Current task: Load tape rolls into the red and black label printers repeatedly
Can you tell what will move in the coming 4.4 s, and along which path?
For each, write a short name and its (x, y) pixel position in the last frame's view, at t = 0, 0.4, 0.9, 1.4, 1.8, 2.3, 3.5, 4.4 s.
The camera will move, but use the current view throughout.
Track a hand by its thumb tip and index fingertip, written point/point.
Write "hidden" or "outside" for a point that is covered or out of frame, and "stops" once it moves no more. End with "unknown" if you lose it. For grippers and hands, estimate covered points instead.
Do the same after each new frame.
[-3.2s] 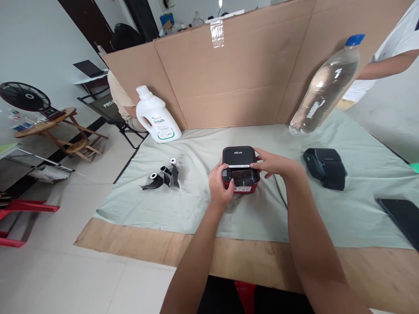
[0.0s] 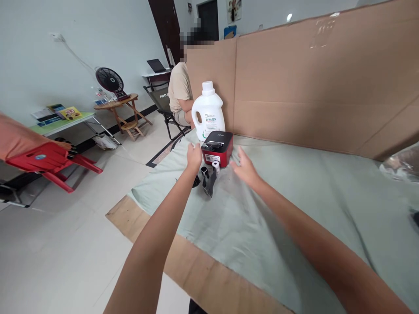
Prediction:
black label printer: (416, 218) outside outside (298, 197) (284, 202) (279, 216) (282, 211) (289, 204)
left hand: (204, 144)/(203, 140) (239, 223)/(241, 216) (268, 249)/(269, 225) (269, 250)/(270, 225) (270, 251)/(270, 226) (270, 215)/(279, 205) (265, 209)/(279, 205) (266, 208)/(279, 206)
right hand: (225, 161)/(231, 144) outside outside (306, 220)/(355, 201) (279, 219)/(324, 206) (320, 225)/(320, 208) (324, 212)/(317, 196) (299, 196)/(304, 189)

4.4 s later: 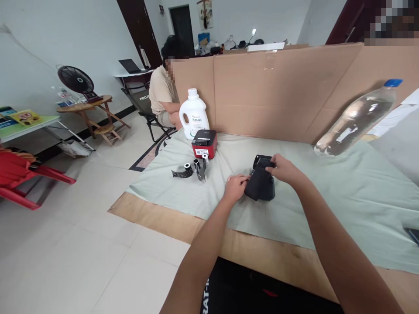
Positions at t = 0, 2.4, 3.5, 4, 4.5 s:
black tape roll with white core: (187, 170) (243, 171) (263, 181) stops
right hand: (264, 169)/(267, 164) (240, 168)/(243, 167) (266, 172)/(262, 170) (267, 178)/(262, 173) (269, 163)/(264, 158)

